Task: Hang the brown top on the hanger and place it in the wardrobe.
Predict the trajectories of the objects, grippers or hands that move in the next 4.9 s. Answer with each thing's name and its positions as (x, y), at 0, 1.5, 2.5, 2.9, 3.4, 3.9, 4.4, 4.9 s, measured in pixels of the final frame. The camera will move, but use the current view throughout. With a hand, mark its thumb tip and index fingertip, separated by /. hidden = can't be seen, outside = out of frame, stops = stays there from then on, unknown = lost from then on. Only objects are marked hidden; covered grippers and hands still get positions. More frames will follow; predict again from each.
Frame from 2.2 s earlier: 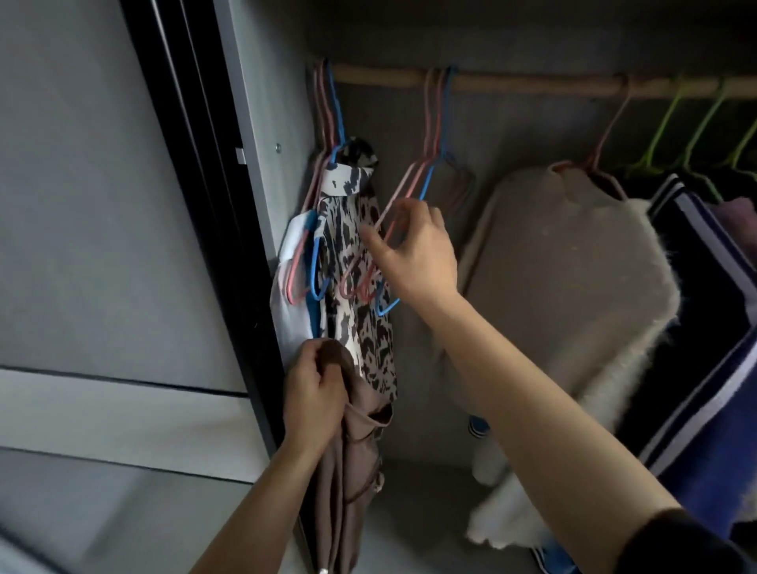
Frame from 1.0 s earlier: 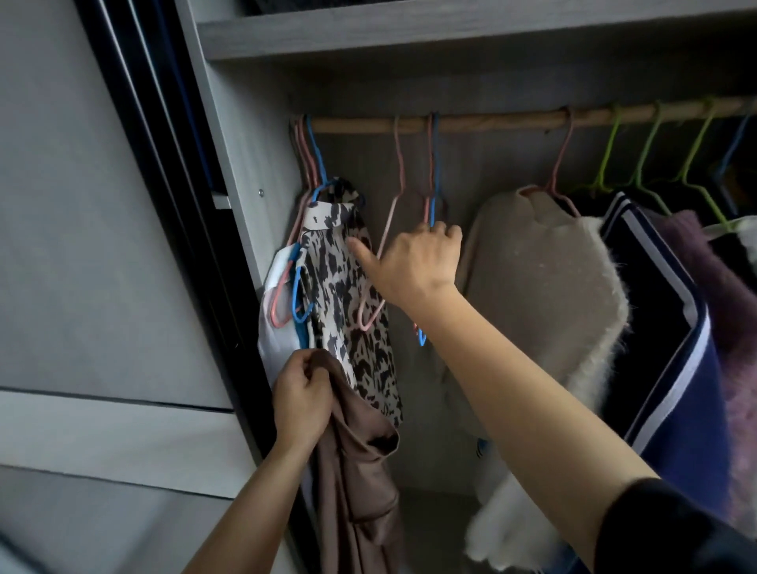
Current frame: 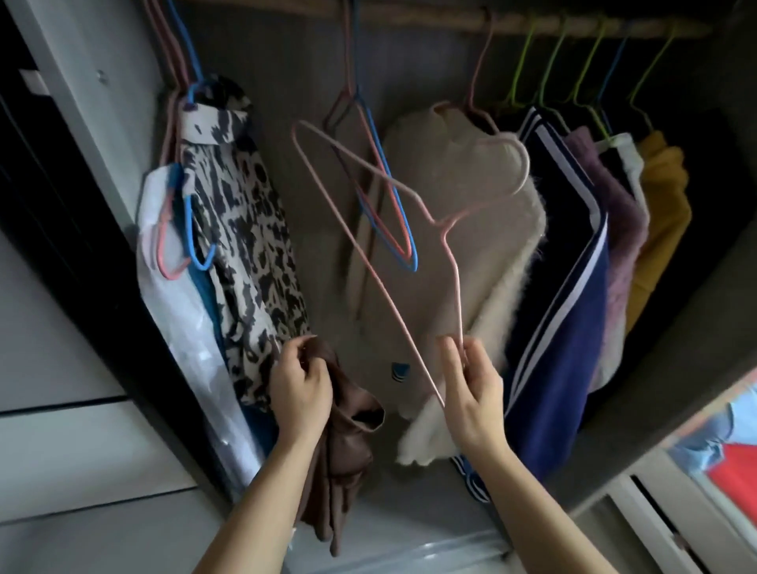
brown long-sleeved top: (338, 438) outside outside outside outside outside outside outside
pale pink hanger: (408, 254) outside outside outside outside outside outside outside
left hand: (310, 363)/(312, 338) outside outside outside outside outside outside (718, 490)/(636, 479)
right hand: (446, 343)/(441, 362) outside outside outside outside outside outside outside

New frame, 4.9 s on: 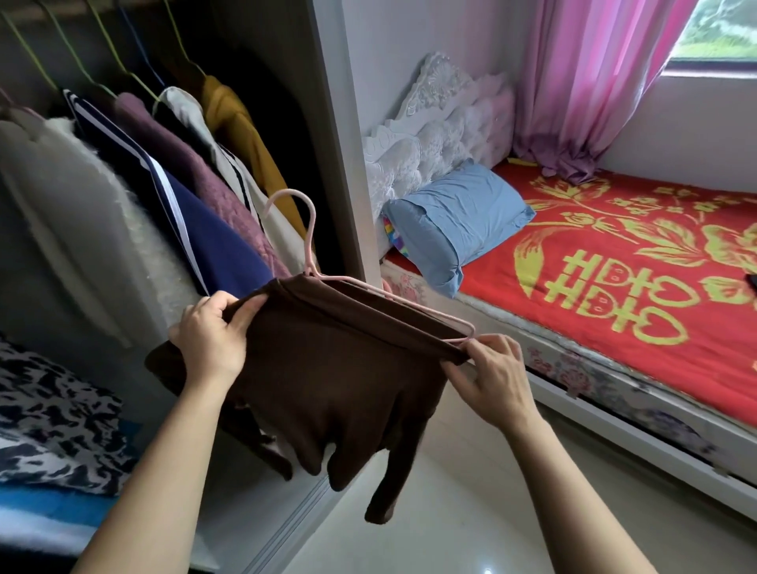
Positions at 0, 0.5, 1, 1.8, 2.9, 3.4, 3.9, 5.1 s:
brown long-sleeved top: (331, 379) (348, 397) (376, 374) (363, 384) (239, 381) (144, 324) (111, 244) (81, 287)
pale pink hanger: (331, 282) (392, 291) (398, 295) (360, 264) (161, 242) (16, 156) outside hidden
left hand: (260, 294)/(241, 318) (323, 294)/(316, 293) (283, 291)/(284, 290) (255, 284)/(259, 289) (124, 265)/(121, 253) (13, 188)/outside outside (326, 269)/(314, 236)
right hand: (448, 362)/(462, 363) (424, 332)/(433, 319) (429, 302)/(419, 299) (399, 262)/(388, 257) (233, 266)/(225, 269) (60, 173)/(55, 187) outside/(13, 121) (420, 270)/(440, 240)

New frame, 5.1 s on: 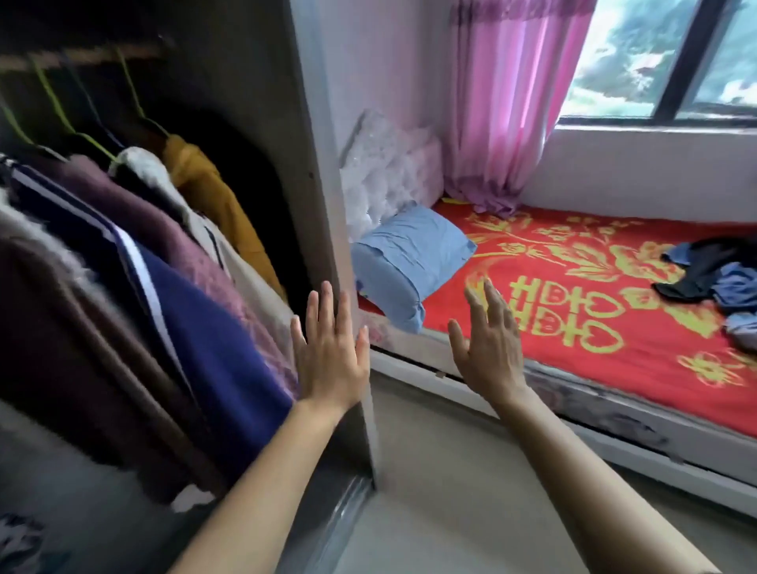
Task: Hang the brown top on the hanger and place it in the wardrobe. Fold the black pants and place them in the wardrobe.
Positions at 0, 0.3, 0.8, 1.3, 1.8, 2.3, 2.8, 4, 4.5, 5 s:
black pants: (710, 263) (710, 263) (710, 263) (710, 263) (710, 263) (710, 263) (710, 263) (722, 313) (708, 336) (718, 347)
left hand: (364, 330)/(344, 296) (559, 364)/(536, 328) outside outside outside outside/(755, 311) (724, 322)/(732, 298) (680, 376)/(687, 370) (681, 336)/(670, 341) (694, 351)/(688, 348)
right hand: (455, 324)/(470, 292) (652, 382)/(677, 352) outside outside outside outside outside (747, 351)/outside (730, 375)/(729, 377) (742, 378)/(736, 398)

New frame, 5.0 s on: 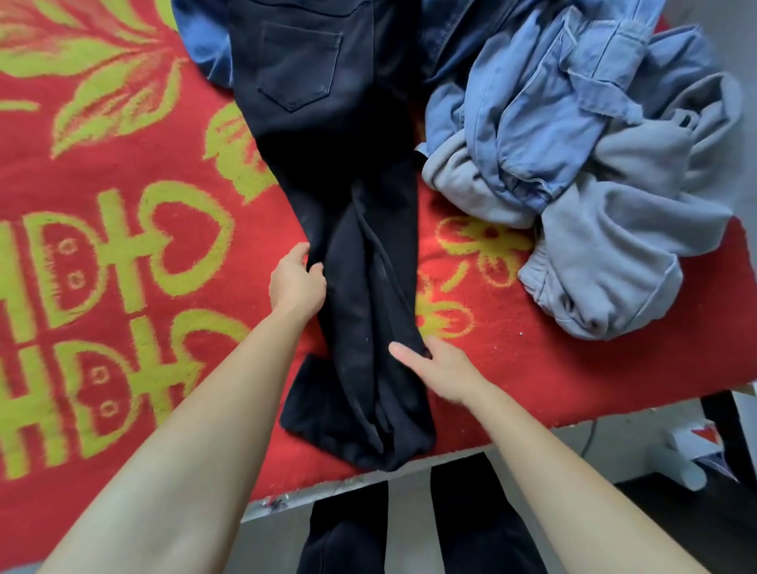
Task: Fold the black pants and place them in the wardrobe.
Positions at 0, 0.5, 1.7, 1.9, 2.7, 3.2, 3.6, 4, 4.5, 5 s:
black pants: (349, 213) (324, 229) (349, 353) (309, 289) hidden hidden hidden hidden (81, 456) (183, 411)
left hand: (315, 265)/(307, 246) (234, 319)/(225, 306) (298, 278)/(293, 272) (93, 159)/(54, 139) unknown
right hand: (391, 349)/(403, 347) (376, 307)/(360, 276) (409, 307)/(437, 277) (371, 154)/(404, 151) unknown

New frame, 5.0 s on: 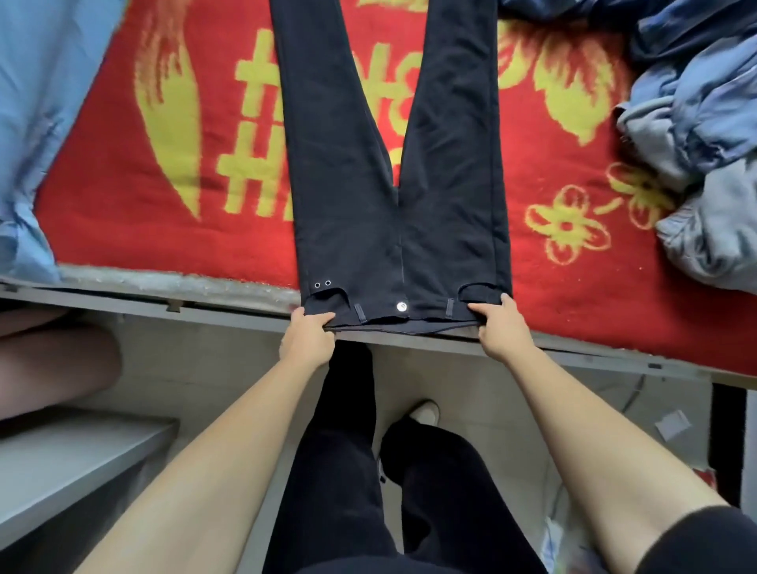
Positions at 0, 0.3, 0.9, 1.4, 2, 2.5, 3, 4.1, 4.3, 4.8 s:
black pants: (400, 207) (396, 219) (401, 185) (416, 179) (346, 203) (342, 203) (341, 182) (350, 108) (342, 77) (320, 81)
left hand: (324, 331)/(330, 311) (332, 312)/(311, 312) (414, 208)/(401, 204) (461, 192)/(464, 193) (310, 205)/(305, 202) (296, 212)/(295, 212) (306, 178)/(309, 178) (349, 96)/(330, 78) (328, 58)/(327, 60) (288, 75)/(288, 80)
right hand: (489, 326)/(471, 303) (475, 297)/(508, 295) (457, 315)/(468, 290) (438, 320)/(449, 285) (326, 340)/(327, 296) (349, 319)/(336, 289) (375, 207)/(366, 193) outside outside outside

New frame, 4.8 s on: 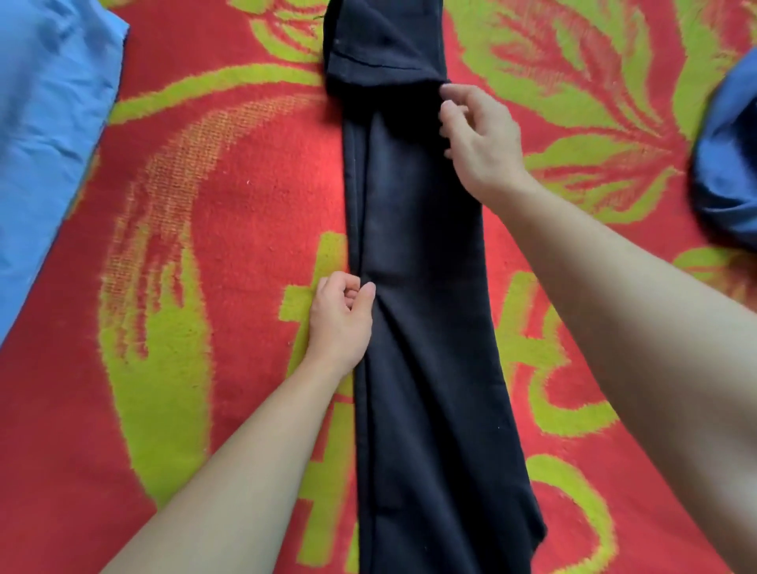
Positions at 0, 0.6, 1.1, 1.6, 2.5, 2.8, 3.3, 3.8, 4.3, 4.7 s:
black pants: (426, 308) (428, 286) (423, 293) (423, 348) (447, 524) outside outside outside (436, 483) (437, 499)
left hand: (368, 284)/(366, 291) (380, 282)/(374, 281) (372, 275)/(363, 275) (365, 267)/(346, 265) outside outside outside outside outside/(347, 556) outside/(341, 571)
right hand: (446, 107)/(438, 98) (395, 82)/(411, 88) (342, 93)/(347, 98) (452, 310)/(480, 263) outside outside outside outside (507, 557)/(521, 521) outside/(513, 538)

